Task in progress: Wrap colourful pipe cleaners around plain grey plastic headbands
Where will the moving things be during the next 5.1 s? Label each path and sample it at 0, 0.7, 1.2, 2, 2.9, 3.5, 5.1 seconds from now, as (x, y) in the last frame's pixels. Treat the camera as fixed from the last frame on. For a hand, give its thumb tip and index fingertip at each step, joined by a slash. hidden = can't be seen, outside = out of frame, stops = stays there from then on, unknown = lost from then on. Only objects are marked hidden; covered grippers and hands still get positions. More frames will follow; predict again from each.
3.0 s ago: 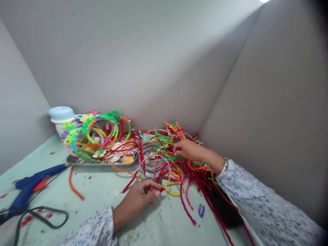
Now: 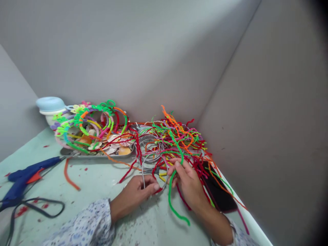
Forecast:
green pipe cleaner: (174, 174) (173, 177) (180, 180) (190, 176) (207, 176) (197, 165) (224, 173)
left hand: (160, 185)/(158, 193) (166, 201)/(162, 182) (167, 196)/(164, 206) (168, 197)/(169, 205) (169, 201)/(167, 216) (158, 187)/(157, 202) (169, 200)/(169, 191)
right hand: (176, 161)/(171, 161) (179, 169)/(172, 170) (203, 148)/(197, 152) (225, 139)/(220, 139) (253, 140)/(249, 142) (239, 138)/(239, 138) (254, 134)/(252, 141)

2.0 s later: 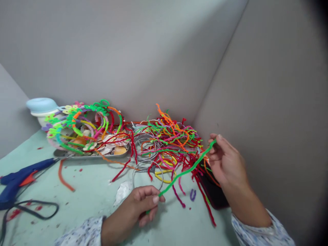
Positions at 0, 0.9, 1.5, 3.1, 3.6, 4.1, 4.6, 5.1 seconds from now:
green pipe cleaner: (182, 174) (199, 173) (190, 163) (216, 169) (216, 161) (224, 179) (184, 180) (181, 191)
left hand: (161, 195)/(163, 203) (162, 199)/(159, 214) (151, 185)/(150, 200) (161, 198)/(163, 189) (164, 205)/(162, 173) outside/(207, 192) (174, 198)/(172, 219) (174, 209)/(171, 231)
right hand: (217, 136)/(213, 136) (245, 135)/(241, 138) (232, 134)/(231, 134) (244, 129)/(242, 137) (249, 153)/(247, 150) (260, 155)/(260, 156) (211, 139)/(213, 142) (196, 143)/(198, 147)

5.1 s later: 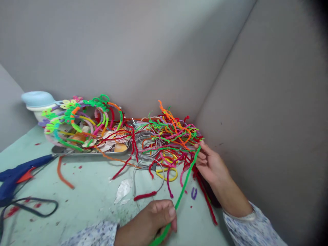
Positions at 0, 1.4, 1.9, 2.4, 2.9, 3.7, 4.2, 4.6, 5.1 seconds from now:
green pipe cleaner: (183, 190) (165, 172) (187, 212) (179, 199) (187, 212) (165, 194) (176, 200) (161, 195) (165, 205)
left hand: (177, 209)/(173, 231) (164, 166)/(163, 176) (165, 168)/(164, 173) (161, 162)/(159, 170) (160, 160)/(158, 168) (146, 147)/(139, 159) (151, 149)/(156, 151) (149, 151)/(149, 158) (146, 149)/(145, 159)
right hand: (200, 141)/(201, 145) (166, 177)/(166, 184) (163, 173)/(165, 183) (162, 175)/(162, 179) (162, 178)/(165, 192) (159, 192)/(164, 202) (163, 174)/(162, 186) (158, 185)/(160, 196) (156, 187)/(162, 199)

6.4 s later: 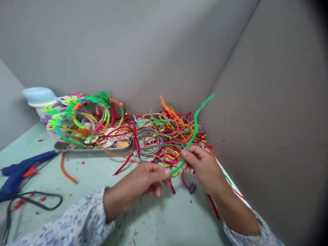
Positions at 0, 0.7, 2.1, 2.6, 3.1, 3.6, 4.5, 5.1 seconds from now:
green pipe cleaner: (195, 133) (194, 142) (198, 150) (200, 161) (206, 168) (212, 171) (219, 192) (207, 217)
grey headband partly wrapped in red: (149, 175) (149, 175) (152, 176) (152, 171) (152, 168) (152, 168) (150, 167) (149, 171)
left hand: (172, 169)/(171, 182) (174, 172)/(179, 185) (158, 190)/(160, 180) (154, 183)/(157, 183) (154, 183)/(157, 175) (154, 183)/(160, 178) (152, 180)/(157, 177) (152, 179)/(156, 179)
right hand: (181, 150)/(183, 157) (184, 147)/(186, 156) (175, 166)/(174, 163) (169, 182)/(170, 179) (167, 185)/(166, 184) (166, 186)/(165, 186) (164, 190)/(160, 186) (160, 195)/(157, 191)

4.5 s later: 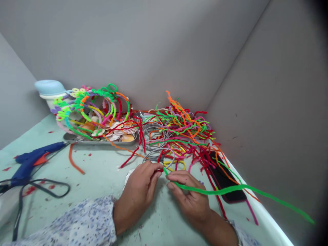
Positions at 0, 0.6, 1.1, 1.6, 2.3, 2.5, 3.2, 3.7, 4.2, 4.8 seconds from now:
green pipe cleaner: (233, 189) (220, 214) (173, 212) (178, 212) (180, 217) (182, 221) (186, 222) (187, 224) stops
grey headband partly wrapped in red: (158, 159) (157, 162) (158, 164) (161, 165) (167, 169) (169, 172) (171, 176) (176, 177) (178, 181) (178, 185)
left hand: (159, 173)/(164, 171) (159, 172)/(163, 173) (158, 174)/(162, 174) (158, 175)/(163, 176) (160, 182)/(166, 181) (160, 183)/(167, 183) (164, 183)/(175, 181) (171, 193)/(182, 191) (174, 193)/(181, 196) (173, 189)/(175, 198)
right hand: (171, 184)/(168, 179) (168, 189)/(165, 184) (168, 193)/(161, 187) (162, 185)/(163, 180) (167, 182)/(164, 181) (169, 181)/(165, 179) (170, 177)/(167, 176) (174, 177)/(170, 175) stops

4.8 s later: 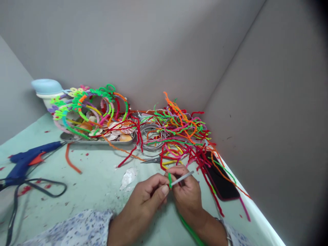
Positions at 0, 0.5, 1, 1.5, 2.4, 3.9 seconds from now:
green pipe cleaner: (182, 220) (182, 222) (180, 219) (177, 181) (179, 165) (186, 177)
grey headband partly wrapped in red: (173, 182) (174, 185) (172, 177) (169, 176) (169, 179) (163, 174)
left hand: (169, 186)/(171, 195) (170, 188)/(177, 191) (165, 178)/(172, 182) (160, 182)/(165, 185) (163, 189)/(165, 196) (159, 177)/(168, 177)
right hand: (170, 174)/(167, 173) (170, 175)/(165, 177) (167, 174)/(164, 163) (179, 167)/(176, 176) (173, 169)/(172, 178) (172, 193)/(164, 192)

